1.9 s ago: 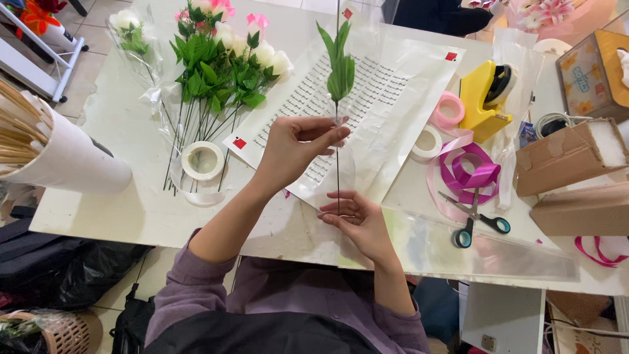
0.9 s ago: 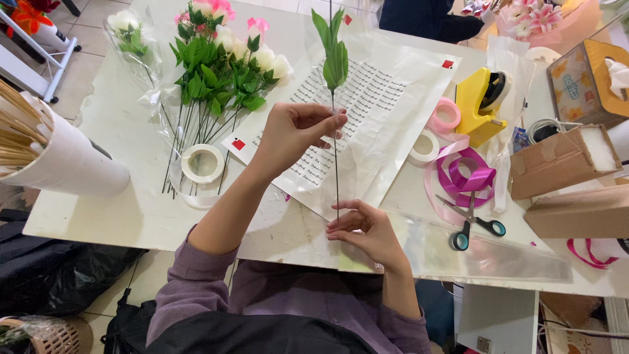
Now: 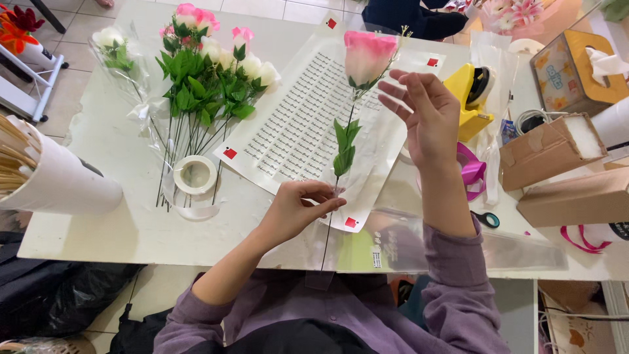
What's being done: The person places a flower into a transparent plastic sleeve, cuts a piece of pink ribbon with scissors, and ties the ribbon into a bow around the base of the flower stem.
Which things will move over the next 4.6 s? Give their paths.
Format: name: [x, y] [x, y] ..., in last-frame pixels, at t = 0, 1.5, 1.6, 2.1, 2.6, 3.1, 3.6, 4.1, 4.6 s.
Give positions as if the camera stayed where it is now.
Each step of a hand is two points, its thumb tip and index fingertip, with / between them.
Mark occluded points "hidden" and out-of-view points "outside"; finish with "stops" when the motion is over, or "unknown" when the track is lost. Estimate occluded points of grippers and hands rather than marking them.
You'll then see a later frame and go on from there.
pink rose in clear plastic sleeve: [345, 152] [334, 153] [333, 153] [331, 149] [329, 149] [336, 140] [328, 147] [330, 146] [328, 150]
left hand: [342, 205]/[338, 198] [300, 186]/[320, 204] [302, 181]/[321, 204] [316, 188]/[325, 197] [320, 189]/[322, 195] [315, 194]/[317, 183] [320, 199]/[323, 188] [322, 202]/[323, 189] [317, 198]/[320, 189]
right hand: [414, 76]/[404, 83] [403, 134]/[401, 126] [391, 147]/[394, 137] [329, 182]/[338, 178] [327, 183]/[335, 178] [354, 180]/[361, 177] [336, 178]/[345, 177] [335, 175]/[346, 176] [336, 172]/[339, 171]

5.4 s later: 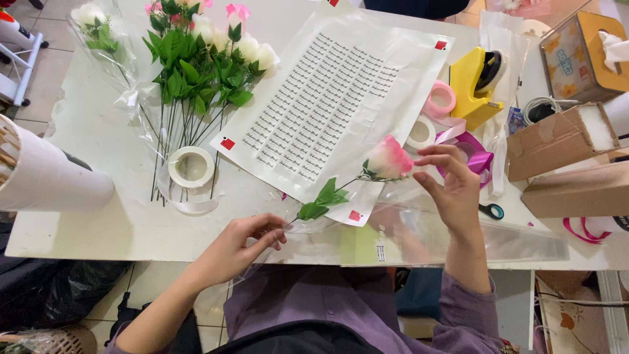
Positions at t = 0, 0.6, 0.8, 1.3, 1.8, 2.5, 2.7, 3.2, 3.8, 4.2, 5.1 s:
pink rose in clear plastic sleeve: [322, 201] [324, 223] [319, 219] [324, 231] [334, 239] [332, 100] [333, 100] [339, 116] [329, 140] [326, 143] [335, 102]
left hand: [277, 232]/[290, 229] [278, 248]/[289, 252] [274, 246]/[286, 248] [276, 249]/[283, 252] [288, 264]/[300, 268] [336, 157]/[334, 144] [339, 157]/[335, 143] [333, 171]/[318, 153] [260, 15]/[263, 10] [272, 14]/[277, 15] [338, 159]/[335, 146]
right hand: [415, 171]/[419, 160] [432, 207]/[429, 205] [418, 204]/[419, 200] [408, 194]/[406, 189] [393, 163]/[391, 160] [338, 196]/[342, 171] [325, 194]/[344, 165] [349, 189]/[335, 162] [341, 205]/[326, 187] [338, 211]/[323, 191] [330, 204]/[358, 168]

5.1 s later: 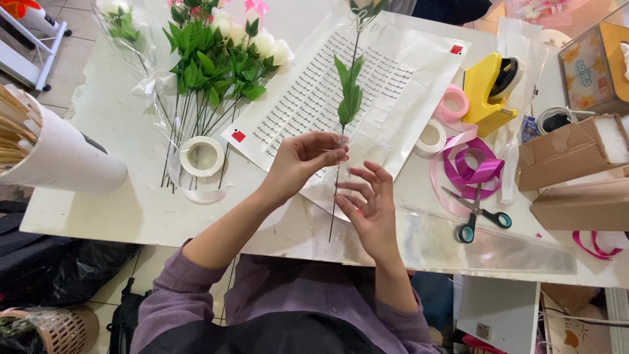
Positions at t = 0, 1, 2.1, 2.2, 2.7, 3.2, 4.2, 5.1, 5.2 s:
pink rose in clear plastic sleeve: [348, 98] [318, 89] [328, 94] [335, 101] [359, 126] [365, 135] [367, 136] [396, 187] [396, 190]
left hand: [347, 154]/[345, 142] [324, 137]/[322, 127] [333, 143]/[331, 134] [336, 147]/[335, 138] [352, 170]/[352, 162] [356, 176]/[358, 169] [356, 178]/[359, 168] [365, 212]/[372, 209] [365, 213]/[372, 210]
right hand: [336, 200]/[367, 165] [330, 217]/[342, 183] [371, 183]/[374, 159] [375, 168]/[376, 147] [390, 126]/[384, 120] [380, 144]/[387, 133] [407, 125]/[397, 121] [476, 128]/[466, 125] [478, 142]/[466, 119]

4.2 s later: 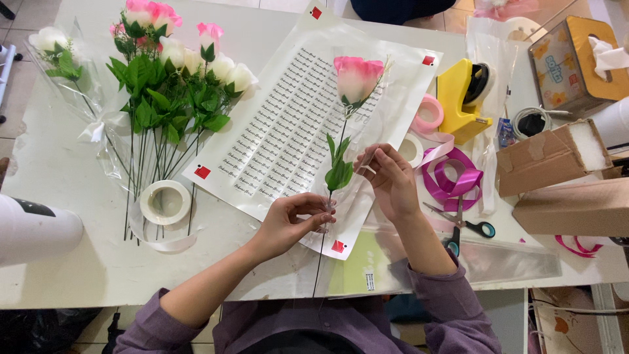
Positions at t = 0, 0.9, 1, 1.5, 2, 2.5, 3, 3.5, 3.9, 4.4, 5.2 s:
pink rose in clear plastic sleeve: [339, 169] [372, 223] [372, 225] [372, 228] [374, 232] [373, 239] [334, 162] [278, 121] [290, 127] [295, 135] [301, 159]
left hand: [330, 219]/[333, 205] [342, 258]/[350, 251] [342, 259]/[350, 252] [342, 262]/[350, 255] [340, 267]/[348, 258] [341, 271]/[343, 269] [322, 212]/[324, 200] [285, 181]/[283, 168] [293, 186]/[293, 175] [299, 187]/[303, 175] [300, 184]/[304, 178]
right hand: [379, 153]/[369, 149] [451, 151]/[440, 147] [454, 165]/[440, 139] [465, 165]/[449, 147] [461, 163]/[441, 139] [436, 158]/[423, 141] [393, 171]/[386, 157] [287, 249]/[284, 216] [292, 249]/[287, 225] [294, 263]/[288, 234] [387, 259]/[381, 251]

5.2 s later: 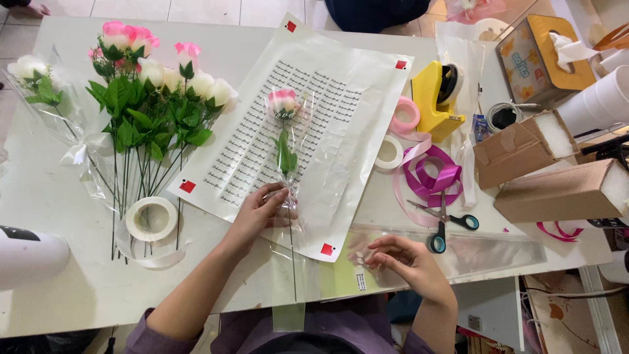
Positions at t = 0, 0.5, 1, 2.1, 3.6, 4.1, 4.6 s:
pink rose in clear plastic sleeve: [287, 167] [282, 150] stops
magenta satin ribbon: [433, 176] [433, 176] [433, 176] [433, 176] [440, 180] [456, 187] [404, 206]
left hand: [286, 191]/[290, 186] [284, 195]/[267, 165] [208, 230]/[221, 216] [184, 261]/[178, 237] [278, 258]/[295, 253] [321, 261]/[333, 242] [342, 243]/[344, 218]
right hand: [376, 258]/[369, 251] [382, 244]/[375, 237] [387, 247]/[381, 240] [385, 259]/[379, 249] [472, 174]/[477, 170] [412, 227]/[462, 183] [441, 213]/[476, 179]

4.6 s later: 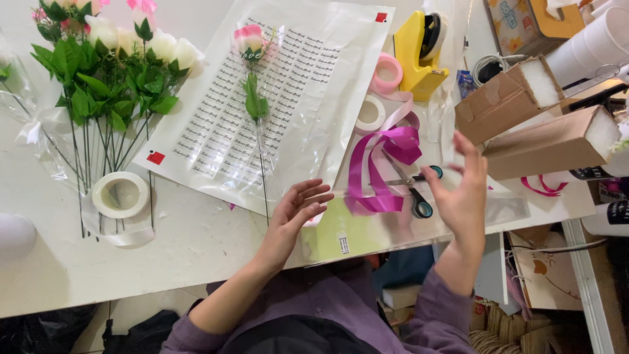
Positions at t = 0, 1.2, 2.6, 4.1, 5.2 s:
magenta satin ribbon: [383, 165] [351, 201] [299, 174] [285, 184] [460, 131]
left hand: [318, 204]/[320, 179] [310, 236]/[314, 217] [172, 198]/[165, 193] [123, 202]/[113, 201] [313, 218]/[324, 208]
right hand: [421, 170]/[456, 131] [323, 212]/[310, 208] [389, 158]/[391, 146] [378, 174]/[380, 166] [489, 94]/[481, 119]

